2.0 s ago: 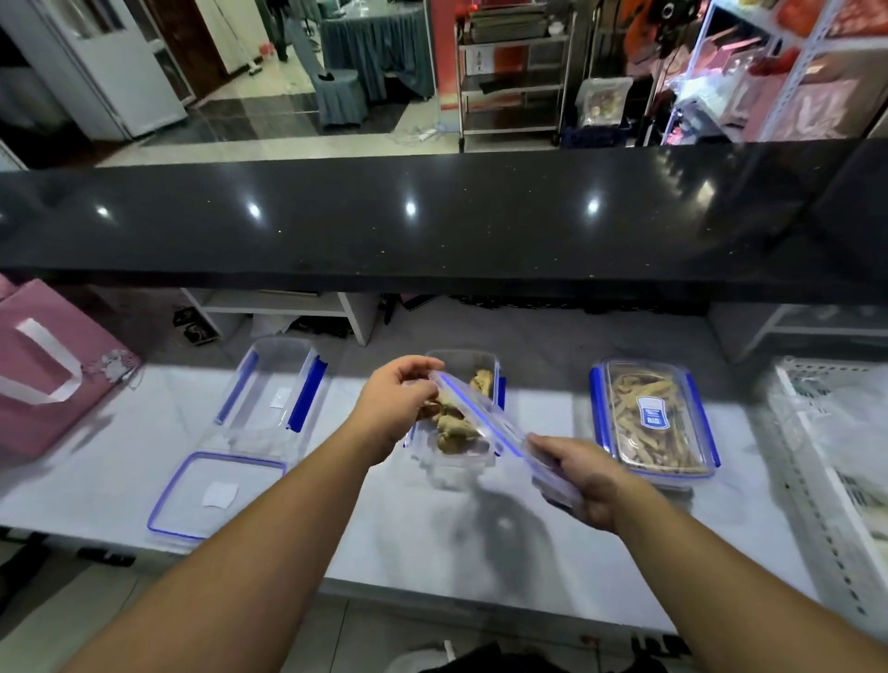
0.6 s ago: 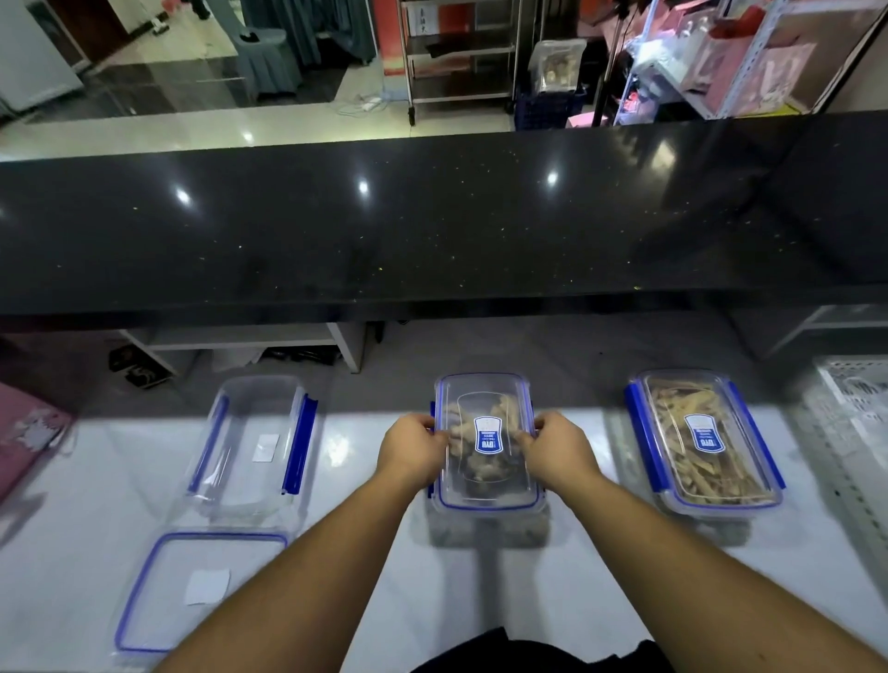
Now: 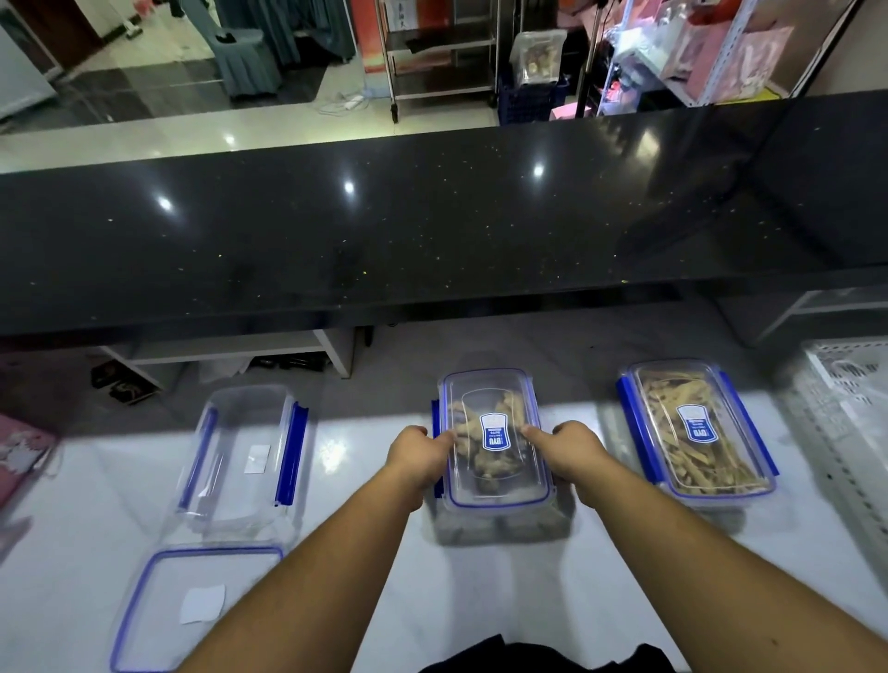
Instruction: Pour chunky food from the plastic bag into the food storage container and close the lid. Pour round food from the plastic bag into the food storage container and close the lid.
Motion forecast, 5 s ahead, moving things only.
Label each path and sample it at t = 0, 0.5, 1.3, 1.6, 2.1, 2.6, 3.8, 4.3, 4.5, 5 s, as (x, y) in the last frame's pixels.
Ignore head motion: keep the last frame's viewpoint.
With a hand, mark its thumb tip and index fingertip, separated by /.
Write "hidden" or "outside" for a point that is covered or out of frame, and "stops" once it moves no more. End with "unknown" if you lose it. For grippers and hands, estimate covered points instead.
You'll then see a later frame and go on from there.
translucent white plastic bag: outside outside outside outside outside outside (821, 537) (386, 584) (324, 563) (300, 502)
pale yellow round food pieces: hidden hidden outside outside outside outside (674, 514) (427, 570) (379, 583) (345, 530)
left hand: (449, 426)/(428, 432) (445, 428)/(447, 441) (459, 425)/(447, 426) (650, 449)/(640, 419) outside outside (653, 365)/(634, 411) (191, 480)/(203, 488) (141, 482)/(168, 502) (264, 417)/(289, 393)
right hand: (525, 423)/(548, 447) (529, 426)/(533, 445) (626, 435)/(627, 428) (793, 472)/(781, 467) outside outside outside (488, 413)/(504, 479) (425, 382)/(428, 444) (264, 375)/(267, 401)

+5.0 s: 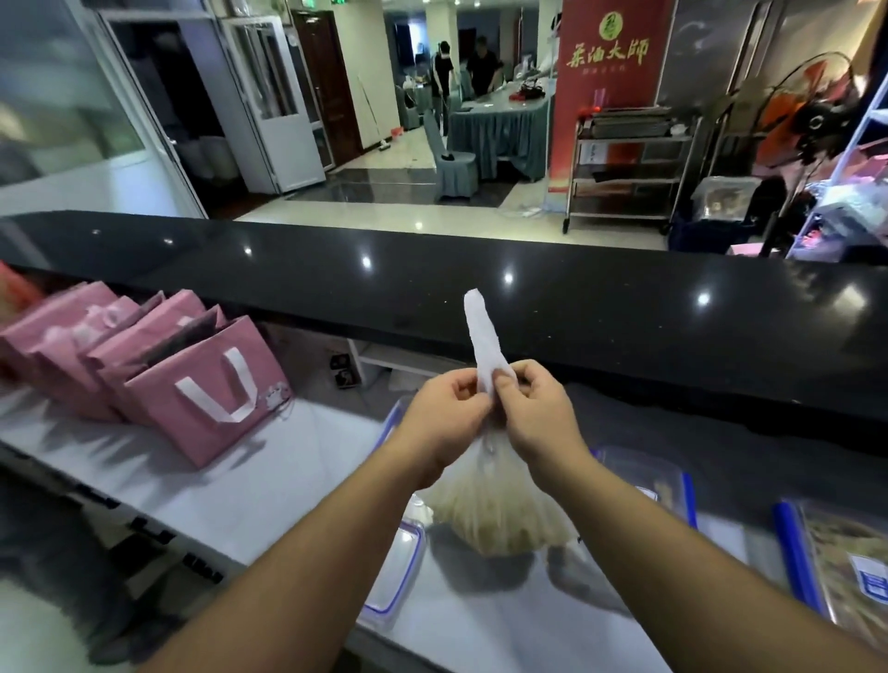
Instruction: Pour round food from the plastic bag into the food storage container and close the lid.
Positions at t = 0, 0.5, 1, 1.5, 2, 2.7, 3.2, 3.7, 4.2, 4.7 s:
translucent white plastic bag: (494, 465) (499, 437) (475, 415) (485, 425) (470, 464) (430, 445) (431, 434) (431, 432) (417, 419) (409, 407)
pale yellow round food pieces: (497, 516) (507, 481) (464, 472) (502, 465) (460, 492) (413, 478) (415, 463) (424, 457) (410, 448) (397, 445)
left hand: (490, 398)/(507, 390) (477, 365)/(492, 364) (455, 334)/(464, 330) (399, 352)/(409, 350) (393, 432)/(393, 435) (389, 401)/(385, 399) (390, 394)/(396, 367) (367, 373)/(373, 377) (377, 372)/(375, 370) (401, 356)/(409, 355)
right hand: (500, 371)/(496, 388) (572, 419)/(564, 408) (493, 477)/(482, 472) (527, 451)/(511, 456) (494, 400)/(474, 411) (435, 349)/(424, 357) (428, 346)/(417, 353) (455, 407)/(481, 375) (444, 358)/(444, 376) (391, 355)/(415, 332)

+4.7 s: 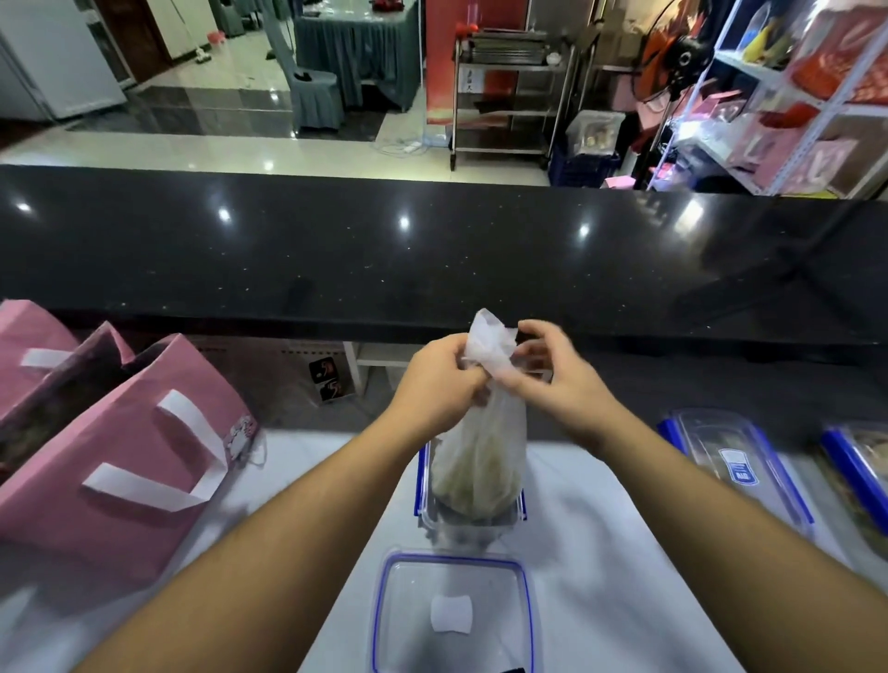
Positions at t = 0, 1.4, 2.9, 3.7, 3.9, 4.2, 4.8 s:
translucent white plastic bag: (481, 423) (575, 372) (852, 479) outside outside stops
left hand: (486, 365)/(495, 361) (448, 460)/(440, 443) outside outside outside outside (806, 487)/(793, 466)
right hand: (494, 371)/(507, 331) (622, 306)/(610, 298) outside outside outside outside (864, 521)/(848, 461)

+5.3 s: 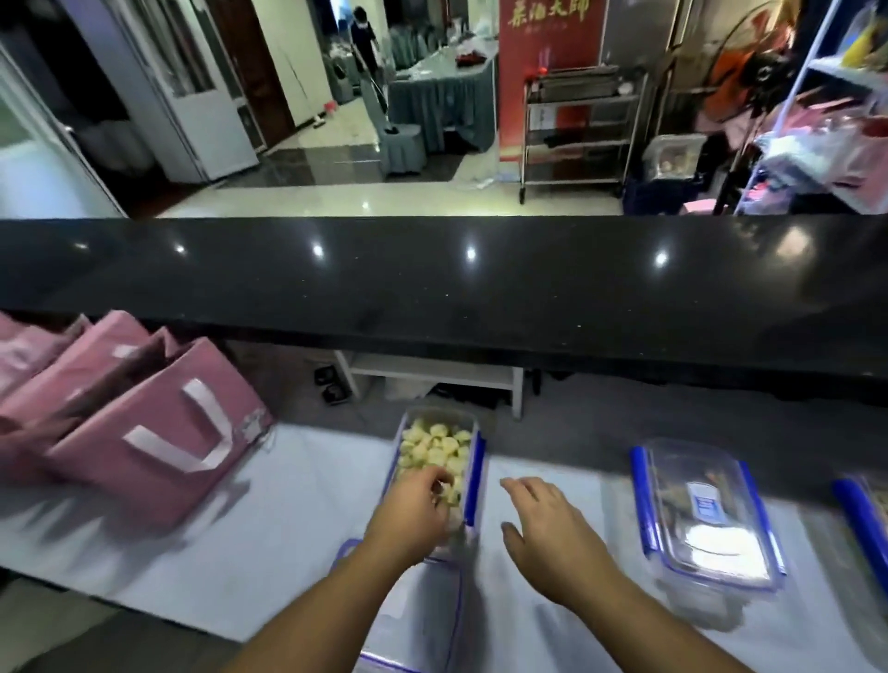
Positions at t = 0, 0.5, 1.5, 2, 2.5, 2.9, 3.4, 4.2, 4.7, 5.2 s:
clear container with blue clips: (436, 472) (436, 472) (436, 472) (436, 472) (436, 472) (436, 472) (436, 472) (452, 479) (451, 485) (455, 490)
clear lid with blue rim: (402, 608) (402, 608) (402, 608) (402, 608) (381, 602) (390, 584) (410, 482) (440, 459) (439, 463) (444, 469)
pale yellow round food pieces: (433, 458) (433, 458) (450, 468) (438, 470) (436, 471) (436, 471) (436, 471) (442, 469) (442, 473) (446, 479)
left hand: (439, 503)/(452, 482) (396, 502)/(418, 476) (437, 461)/(444, 428) (414, 475)/(424, 433) (350, 531)/(356, 529) (354, 502)/(362, 509) (386, 417)/(389, 407) (416, 444)/(420, 447) (414, 449)/(419, 454) (417, 449)/(400, 450)
right hand: (505, 516)/(502, 473) (433, 528)/(432, 504) (445, 515)/(456, 483) (443, 518)/(459, 479) (471, 566)/(467, 591) (449, 565)/(434, 590) (442, 498)/(427, 507) (486, 468)/(480, 476) (480, 466)/(483, 472) (477, 467)/(511, 468)

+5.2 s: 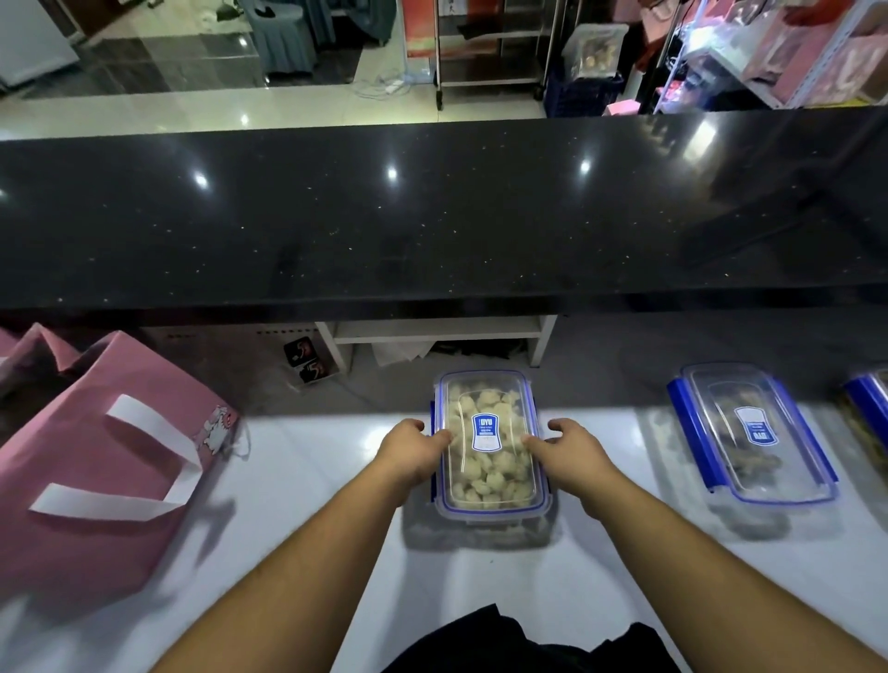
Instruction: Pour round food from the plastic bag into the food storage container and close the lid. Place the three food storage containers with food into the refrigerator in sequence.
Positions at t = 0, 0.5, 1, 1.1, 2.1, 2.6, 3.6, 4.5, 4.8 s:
clear container with blue clips: (487, 455) (487, 454) (486, 451) (487, 453) outside outside outside outside outside
clear lid with blue rim: (487, 441) (487, 441) (487, 439) (488, 442) outside outside hidden hidden outside
pale yellow round food pieces: (488, 451) (489, 450) (488, 449) (489, 451) outside outside outside outside outside
left hand: (447, 424)/(418, 424) (447, 427)/(443, 432) (447, 426)/(442, 421) (446, 428)/(447, 431) outside outside outside outside outside
right hand: (525, 432)/(552, 424) (529, 437)/(527, 451) (528, 433)/(527, 441) (530, 437)/(527, 443) outside outside unknown

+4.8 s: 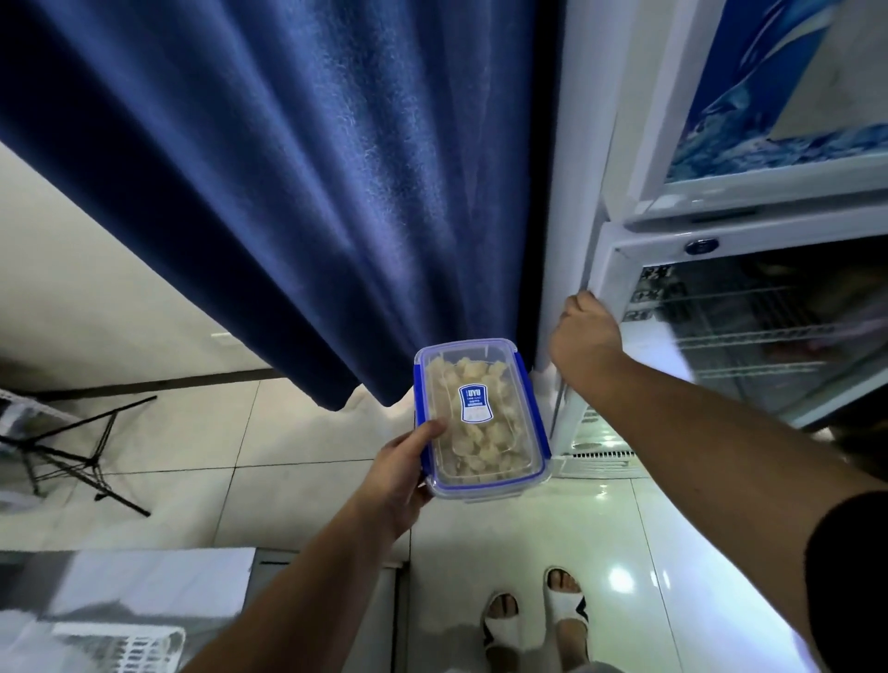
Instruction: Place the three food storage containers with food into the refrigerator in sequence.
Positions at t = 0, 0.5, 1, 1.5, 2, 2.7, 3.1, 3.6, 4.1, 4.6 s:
clear container with blue clips: (480, 423) (510, 432) (616, 431) (704, 411) (763, 368) (682, 293) (647, 286) (659, 284) stops
clear lid with blue rim: (479, 412) (511, 419) (620, 417) (705, 396) (758, 355) (678, 284) (643, 278) (654, 273) stops
pale yellow round food pieces: (477, 420) (508, 426) (617, 427) (703, 405) (759, 364) (680, 294) (645, 287) (657, 283) stops
glass refrigerator door: (742, 347) (851, 386) outside outside outside outside outside outside outside hidden
left hand: (444, 427)/(450, 431) (481, 425)/(485, 424) (583, 418)/(582, 419) (661, 397)/(648, 400) (710, 364)/(697, 366) (649, 320)/(633, 319) (618, 323)/(611, 322) (628, 324)/(620, 326) (637, 388)/(624, 361) (533, 535)/(502, 497)
right hand: (574, 343)/(579, 341) (617, 431)/(609, 422) (685, 440)/(676, 456) (744, 428)/(737, 441) (788, 382)/(781, 397) (697, 311)/(706, 304) (674, 304)/(673, 295) (700, 317)/(701, 297) (709, 432)/(688, 413) (579, 502)/(549, 477)

